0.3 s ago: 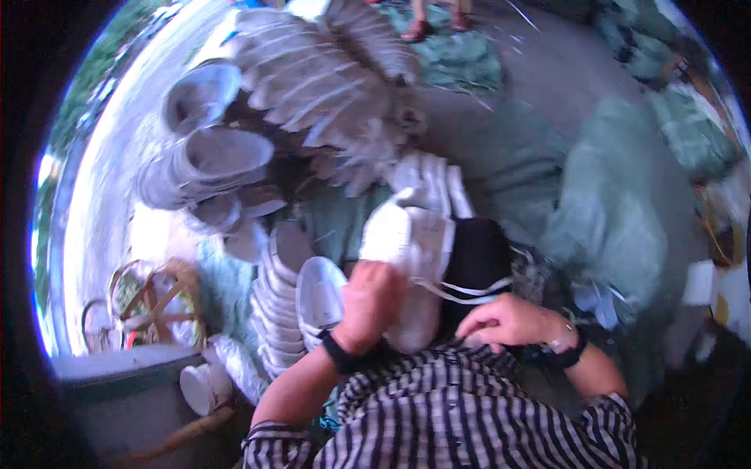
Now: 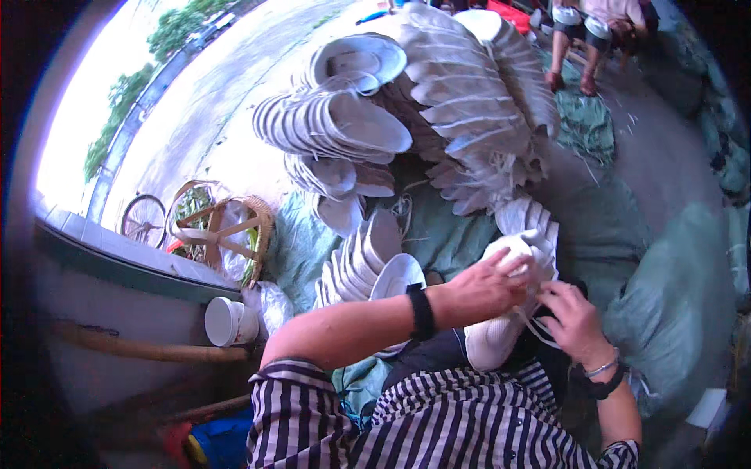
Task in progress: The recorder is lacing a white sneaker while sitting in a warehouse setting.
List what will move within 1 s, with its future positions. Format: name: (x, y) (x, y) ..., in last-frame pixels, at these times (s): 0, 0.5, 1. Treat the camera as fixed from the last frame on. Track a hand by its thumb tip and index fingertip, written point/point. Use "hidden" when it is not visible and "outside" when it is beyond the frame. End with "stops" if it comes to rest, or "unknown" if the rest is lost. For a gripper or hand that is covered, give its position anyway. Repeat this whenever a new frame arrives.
white shoelace: (539, 331) (537, 331) (525, 320)
left hand: (510, 300)/(527, 289) (515, 295)/(523, 290) (499, 287)/(502, 284)
right hand: (550, 318)/(548, 298) (542, 323)/(541, 308) (533, 321)/(532, 308)

